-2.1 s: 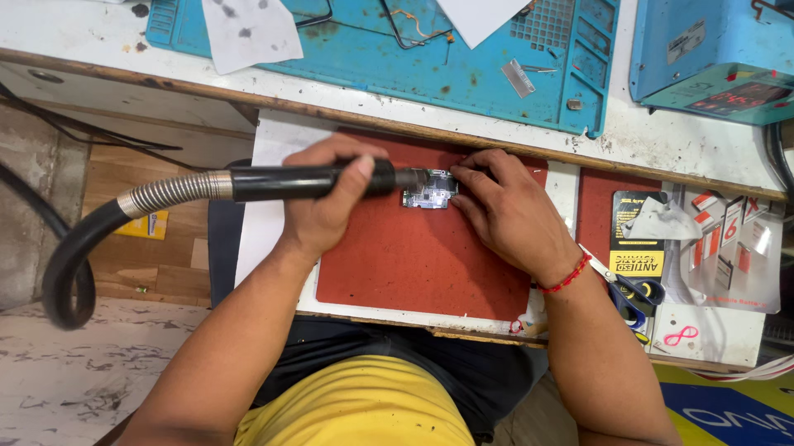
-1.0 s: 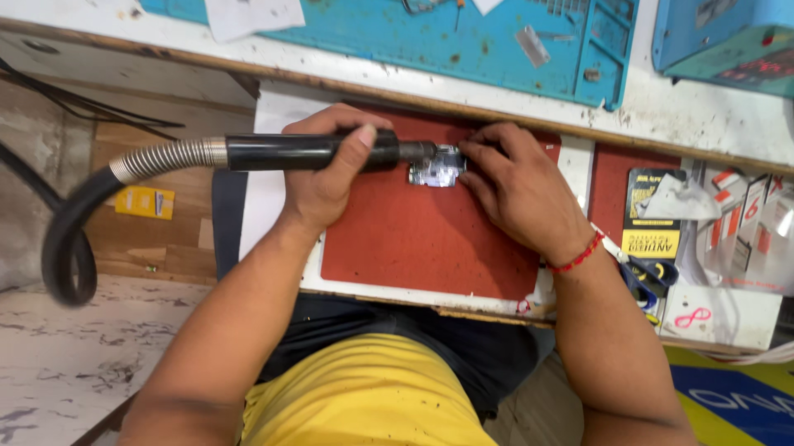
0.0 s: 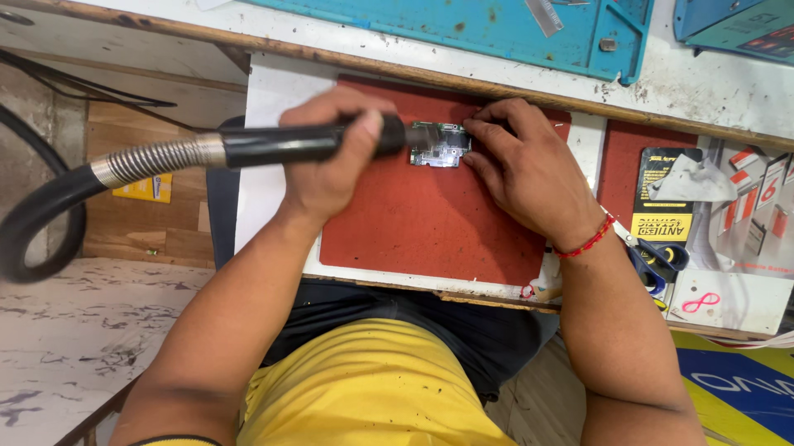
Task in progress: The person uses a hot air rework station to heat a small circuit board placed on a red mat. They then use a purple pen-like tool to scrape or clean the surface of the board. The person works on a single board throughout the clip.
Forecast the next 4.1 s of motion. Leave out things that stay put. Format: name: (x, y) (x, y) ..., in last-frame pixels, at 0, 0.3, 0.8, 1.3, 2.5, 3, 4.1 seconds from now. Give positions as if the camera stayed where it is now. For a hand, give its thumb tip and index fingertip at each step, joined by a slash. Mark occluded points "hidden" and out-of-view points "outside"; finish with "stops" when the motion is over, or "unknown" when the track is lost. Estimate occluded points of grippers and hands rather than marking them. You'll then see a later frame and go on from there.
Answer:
black hot air gun with hose: (308, 142) (298, 129) (313, 149) (313, 152) (312, 140) (319, 153) (332, 154)
left hand: (375, 117)/(387, 114) (363, 105)/(381, 106) (382, 135)/(393, 128) (384, 134)/(397, 126) (376, 114)/(386, 110) (386, 143)/(399, 134) (396, 145)/(407, 131)

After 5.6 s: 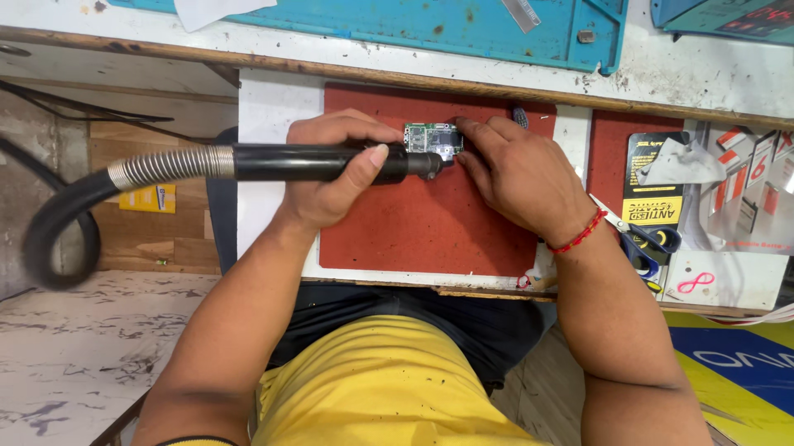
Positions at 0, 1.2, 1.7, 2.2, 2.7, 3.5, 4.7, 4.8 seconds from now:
black hot air gun with hose: (318, 162) (308, 152) (299, 143) (300, 140) (316, 155) (302, 151) (290, 138) (313, 158)
left hand: (382, 154)/(394, 141) (370, 123)/(380, 111) (357, 109)/(369, 101) (357, 112)/(369, 103) (381, 139)/(391, 125) (364, 119)/(376, 111) (347, 107)/(365, 109) (380, 139)/(389, 132)

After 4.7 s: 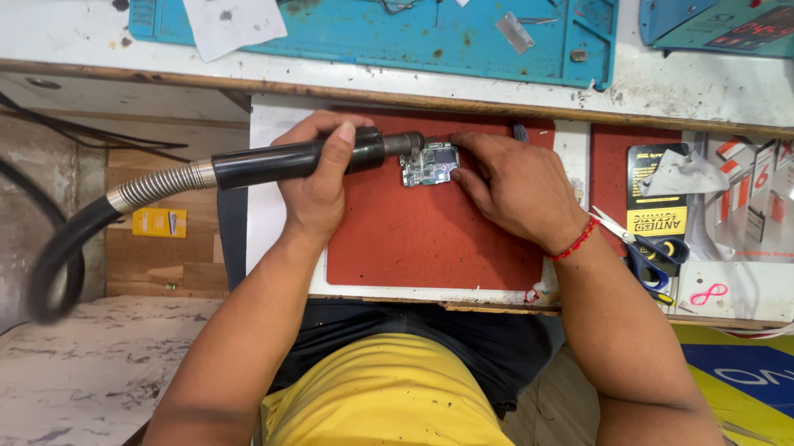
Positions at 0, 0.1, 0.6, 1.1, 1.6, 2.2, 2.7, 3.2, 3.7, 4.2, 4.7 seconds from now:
black hot air gun with hose: (296, 160) (318, 178) (313, 170) (305, 165) (316, 177) (306, 166) (309, 171) (310, 168) (310, 168) (307, 168) (305, 162)
left hand: (348, 130)/(365, 131) (380, 158)/(388, 151) (368, 141)/(375, 136) (362, 138)/(374, 134) (378, 157)/(387, 150) (362, 139)/(374, 134) (367, 144)/(376, 136) (366, 142)/(376, 137) (367, 141)/(377, 135) (365, 142)/(376, 140) (360, 138)/(369, 137)
right hand: (457, 173)/(455, 139) (455, 174)/(454, 139) (455, 175)/(453, 140) (456, 171)/(455, 138) (455, 173)/(453, 137) (463, 183)/(441, 114) (469, 157)/(560, 83) (468, 193)/(451, 174) (474, 176)/(475, 174) (461, 169)/(453, 133) (455, 170)/(455, 139)

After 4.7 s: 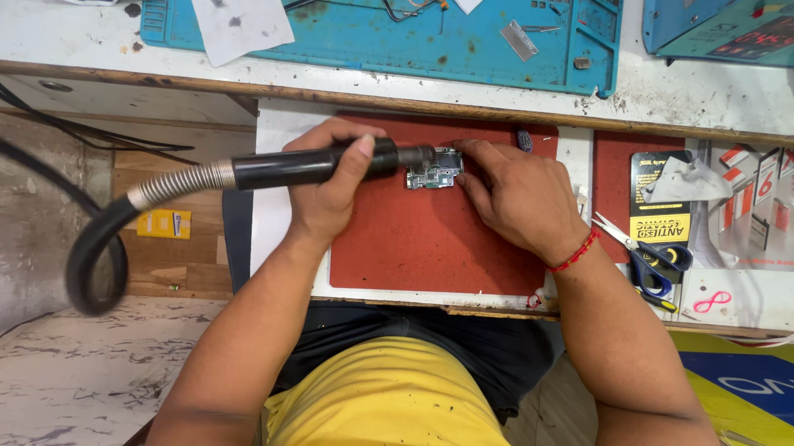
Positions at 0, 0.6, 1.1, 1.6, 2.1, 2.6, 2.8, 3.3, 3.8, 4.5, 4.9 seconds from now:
black hot air gun with hose: (313, 166) (316, 168) (324, 175) (327, 178) (319, 164) (334, 182) (323, 170) (326, 180) (322, 170) stops
left hand: (368, 144)/(376, 143) (370, 137)/(376, 132) (382, 157)/(391, 152) (384, 156)/(391, 148) (369, 136)/(374, 132) (393, 169)/(396, 158) (376, 145)/(380, 138) (384, 159)/(389, 146) (376, 144)/(380, 135) stops

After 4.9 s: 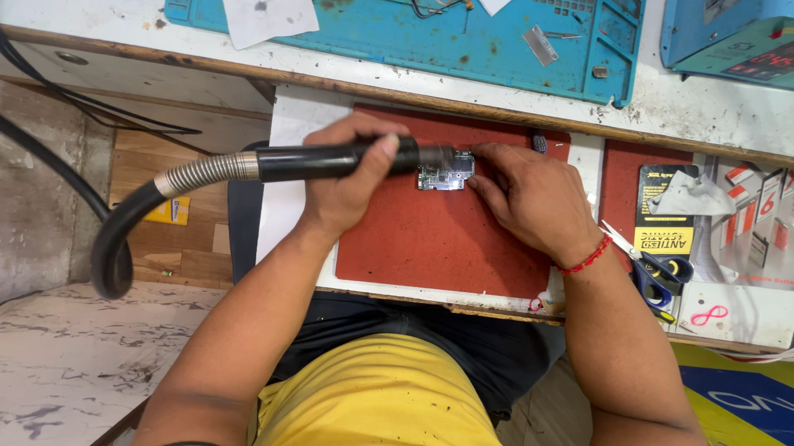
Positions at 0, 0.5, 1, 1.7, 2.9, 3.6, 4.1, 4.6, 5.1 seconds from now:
black hot air gun with hose: (335, 160) (343, 171) (341, 162) (339, 158) (346, 175) (333, 165) (325, 156) (337, 163) (345, 175)
left hand: (392, 141)/(400, 136) (403, 158)/(408, 146) (399, 143)/(403, 134) (395, 139)/(398, 129) (407, 167)/(413, 154) (393, 141)/(398, 133) (380, 132)/(387, 133) (397, 147)/(406, 147) (406, 164)/(412, 152)

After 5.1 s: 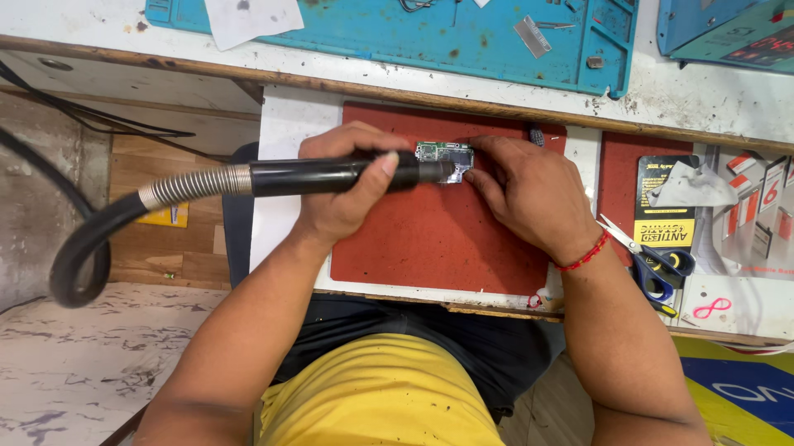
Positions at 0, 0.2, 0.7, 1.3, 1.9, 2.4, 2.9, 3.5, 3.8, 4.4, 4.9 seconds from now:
left hand: (393, 161)/(401, 149) (396, 167)/(402, 152) (388, 146)/(391, 133) (393, 156)/(398, 143) (389, 145)/(395, 140) (394, 156)/(399, 143) (382, 137)/(386, 131) (389, 147)/(395, 139) (384, 140)/(391, 134) (396, 159)/(401, 146) (388, 140)/(391, 130)

